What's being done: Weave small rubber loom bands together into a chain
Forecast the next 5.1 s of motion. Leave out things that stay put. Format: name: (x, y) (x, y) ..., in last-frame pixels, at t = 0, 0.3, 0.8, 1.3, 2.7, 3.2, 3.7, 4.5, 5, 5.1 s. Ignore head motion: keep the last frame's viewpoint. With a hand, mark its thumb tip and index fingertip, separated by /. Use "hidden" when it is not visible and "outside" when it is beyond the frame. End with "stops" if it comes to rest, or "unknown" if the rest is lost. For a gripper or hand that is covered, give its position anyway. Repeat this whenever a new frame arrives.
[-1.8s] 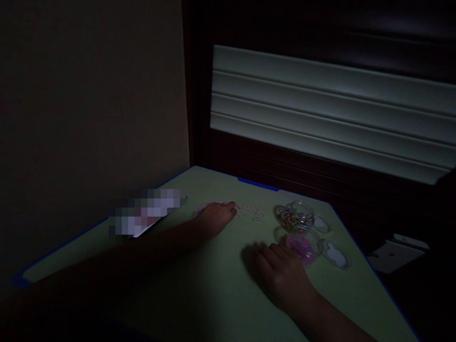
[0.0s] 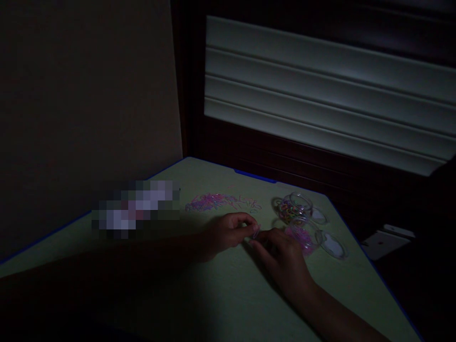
small pink loom band: (254, 235) (256, 234) (254, 234) (307, 218) hidden hidden hidden hidden hidden hidden
left hand: (260, 226)/(257, 231) (261, 227)/(257, 232) (257, 225)/(253, 229) (255, 229)/(254, 231) (257, 235)/(253, 238) (233, 212)/(232, 215) (227, 209)/(232, 210) (230, 213)/(233, 215) (251, 218)/(250, 221) (255, 223)/(252, 225)
right hand: (254, 245)/(255, 242) (257, 242)/(253, 241) (259, 247)/(254, 244) (315, 226)/(310, 224) (301, 236)/(292, 225) unknown

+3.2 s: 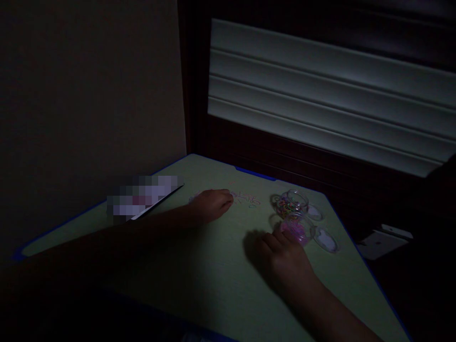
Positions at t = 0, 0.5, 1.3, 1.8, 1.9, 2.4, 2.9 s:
small pink loom band: hidden hidden hidden (247, 209) (251, 214) (256, 227) (258, 231)
left hand: (233, 205)/(231, 208) (227, 203)/(232, 204) (230, 207)/(232, 209) (248, 210)/(247, 213) (252, 214)/(250, 217) (256, 222)/(256, 226) (258, 227)/(259, 233)

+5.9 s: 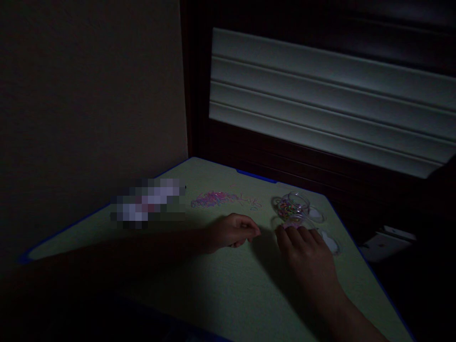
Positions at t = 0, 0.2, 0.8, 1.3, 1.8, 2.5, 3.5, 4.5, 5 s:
left hand: (260, 232)/(258, 237) (260, 235)/(258, 239) (220, 196)/(218, 199) (211, 195)/(211, 198) (213, 195)/(215, 197) (214, 191)/(212, 196) (256, 224)/(251, 228) (257, 231)/(252, 236) (256, 230)/(252, 234)

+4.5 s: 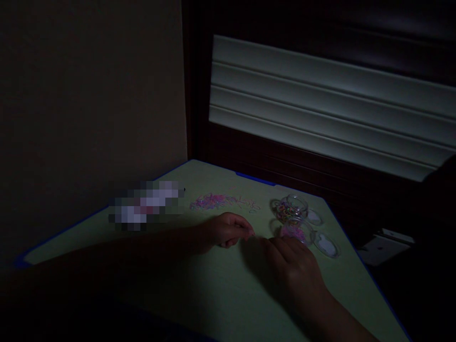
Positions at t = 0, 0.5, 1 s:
right hand: (271, 252)/(261, 245) (273, 250)/(263, 246) (290, 239)/(280, 231)

